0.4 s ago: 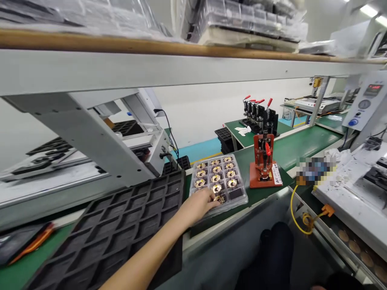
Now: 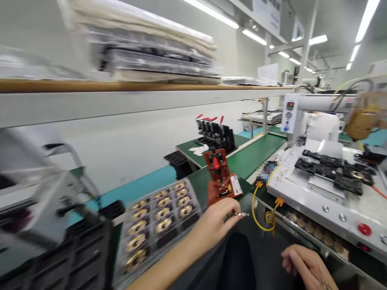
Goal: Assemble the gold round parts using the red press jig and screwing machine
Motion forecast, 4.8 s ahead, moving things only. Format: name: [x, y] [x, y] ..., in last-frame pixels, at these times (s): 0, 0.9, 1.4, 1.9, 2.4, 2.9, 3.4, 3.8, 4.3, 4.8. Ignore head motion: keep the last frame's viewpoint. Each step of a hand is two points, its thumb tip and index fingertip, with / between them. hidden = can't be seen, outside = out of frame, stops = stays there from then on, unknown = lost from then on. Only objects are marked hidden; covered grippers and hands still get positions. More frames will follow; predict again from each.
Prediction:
gold round part: [241, 214] [372, 190] outside outside [367, 161] [359, 157] stops
gold round part: [357, 175] [357, 175] [352, 171] [356, 159] [336, 154] [316, 177] [313, 242] [321, 251] [319, 251] [328, 240]
left hand: [238, 213]/[237, 220] [339, 204]/[344, 205] [357, 176]/[349, 168] [363, 165]/[356, 162] [339, 162]/[337, 158] [316, 184]/[319, 174] [308, 246]/[316, 238] [319, 259]/[329, 252] [316, 258]/[327, 253] [327, 248]/[332, 240]

